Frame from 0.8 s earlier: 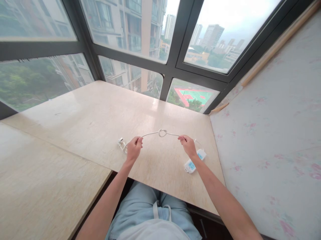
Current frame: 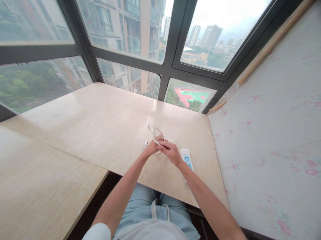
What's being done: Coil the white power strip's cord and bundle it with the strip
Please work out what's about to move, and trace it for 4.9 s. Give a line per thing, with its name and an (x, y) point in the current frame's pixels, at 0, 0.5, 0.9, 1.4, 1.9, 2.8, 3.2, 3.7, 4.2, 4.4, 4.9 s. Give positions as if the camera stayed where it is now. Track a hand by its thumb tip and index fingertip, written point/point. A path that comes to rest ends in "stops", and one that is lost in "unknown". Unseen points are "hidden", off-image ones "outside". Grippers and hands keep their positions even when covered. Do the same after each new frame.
white power strip with cord: (187, 162) (190, 163) (191, 168) (196, 154) (201, 144) (186, 156) (179, 155) (177, 159) (186, 151) (184, 150) (172, 147)
left hand: (166, 143)/(166, 142) (163, 151)/(166, 141) (161, 142)/(163, 144) (157, 137)/(156, 148) (174, 154)/(171, 162) (177, 152)/(169, 155) (169, 146)/(163, 150) (166, 150)/(158, 156) (169, 151)/(164, 141) (172, 155)/(170, 145) (165, 155)/(160, 152)
right hand: (159, 147)/(156, 144) (159, 151)/(158, 151) (177, 153)/(185, 143) (191, 157)/(192, 151) (191, 139)/(196, 135) (187, 145)/(180, 146) (185, 146)/(178, 144) (182, 152)/(173, 149) (189, 150)/(187, 141) (185, 151)/(184, 140) (169, 157)/(166, 155)

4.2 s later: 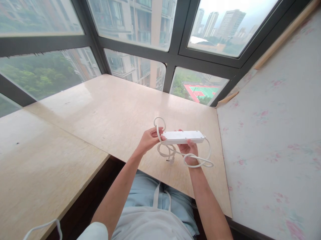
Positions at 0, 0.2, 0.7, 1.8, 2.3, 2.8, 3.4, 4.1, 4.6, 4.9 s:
white power strip with cord: (183, 137) (180, 136) (168, 134) (115, 129) (106, 133) (114, 133) (111, 133) stops
left hand: (166, 138)/(163, 129) (169, 142)/(168, 133) (162, 142)/(157, 139) (114, 134)/(110, 133) (111, 132)/(108, 135) (117, 131)/(117, 134) (114, 134)/(112, 137) (117, 138)/(109, 136) (160, 151)/(162, 143) (176, 160)/(180, 158)
right hand: (188, 138)/(187, 130) (183, 139)/(184, 129) (167, 146)/(164, 143) (191, 128)/(195, 128) (170, 126)/(173, 126) (144, 127)/(148, 125) (137, 128)/(138, 125) (131, 142)/(133, 129) (164, 143)/(162, 143) (192, 147)/(189, 147)

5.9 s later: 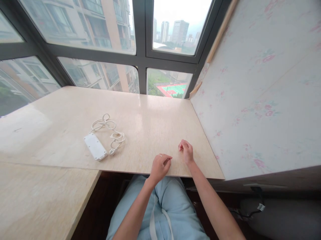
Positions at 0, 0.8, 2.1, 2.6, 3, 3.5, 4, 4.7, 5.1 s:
left hand: (169, 161)/(172, 160) (167, 158)/(170, 157) (171, 152)/(171, 153) (173, 154)/(173, 154) (174, 153)/(171, 153) (172, 150)/(169, 152) (170, 151)/(168, 152) (173, 168)/(173, 167) (175, 174)/(174, 174)
right hand: (182, 140)/(181, 148) (187, 139)/(186, 142) (176, 145)/(175, 147) (177, 146)/(178, 148) (178, 145)/(179, 147) (180, 143)/(181, 145) (179, 143)/(178, 145) stops

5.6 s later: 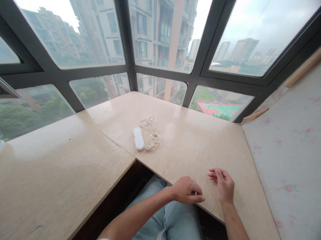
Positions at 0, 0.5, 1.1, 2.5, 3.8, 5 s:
white power strip with cord: (139, 139) (139, 139) (139, 139) (163, 153) (160, 147) (157, 145)
left hand: (205, 202)/(199, 200) (202, 205)/(205, 187) (189, 188)/(182, 187) (163, 146)/(171, 151) (160, 143)/(168, 142) (146, 137)/(157, 142)
right hand: (215, 167)/(213, 171) (214, 168)/(212, 171) (211, 171)/(214, 169) (209, 170)/(210, 166) (225, 167)/(224, 169) (230, 160)/(232, 163)

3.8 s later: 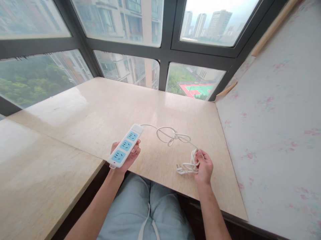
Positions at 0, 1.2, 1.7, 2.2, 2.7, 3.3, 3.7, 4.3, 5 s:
white power strip with cord: (126, 145) (127, 141) (130, 138) (136, 136) (138, 135) (141, 128) (156, 129) (173, 125) (190, 144)
left hand: (124, 141)/(134, 137) (110, 136)/(128, 137) (125, 139)/(119, 134) unknown
right hand: (198, 151)/(198, 152) (203, 142)/(205, 144) (202, 140)/(203, 138) (168, 137)/(165, 137) (164, 140)/(165, 144) (169, 126)/(166, 128) (178, 120)/(176, 123) (190, 113)/(194, 114) (187, 115)/(190, 115)

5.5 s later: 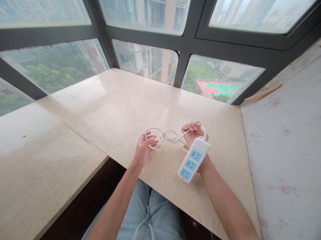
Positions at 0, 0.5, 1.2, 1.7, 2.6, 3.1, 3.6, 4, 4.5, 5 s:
white power strip with cord: (194, 160) (184, 159) (186, 162) (184, 158) (221, 153) (218, 158) (222, 167) (211, 166) (201, 170) (186, 169)
left hand: (155, 138)/(151, 133) (148, 140)/(141, 134) (173, 157)/(172, 149) (190, 167)/(184, 161) (162, 145)/(163, 139) (162, 139)/(164, 137) (162, 134)/(162, 133) (167, 149)/(164, 151) (168, 150)/(168, 149) (164, 151)/(167, 148)
right hand: (197, 126)/(198, 127) (188, 126)/(189, 127) (193, 123)/(187, 127) (195, 120)/(189, 126) (210, 149)/(201, 138) (214, 165)/(202, 161) (215, 179)/(200, 179) (208, 173)/(195, 166) (193, 170)/(186, 168) (175, 162)/(177, 161)

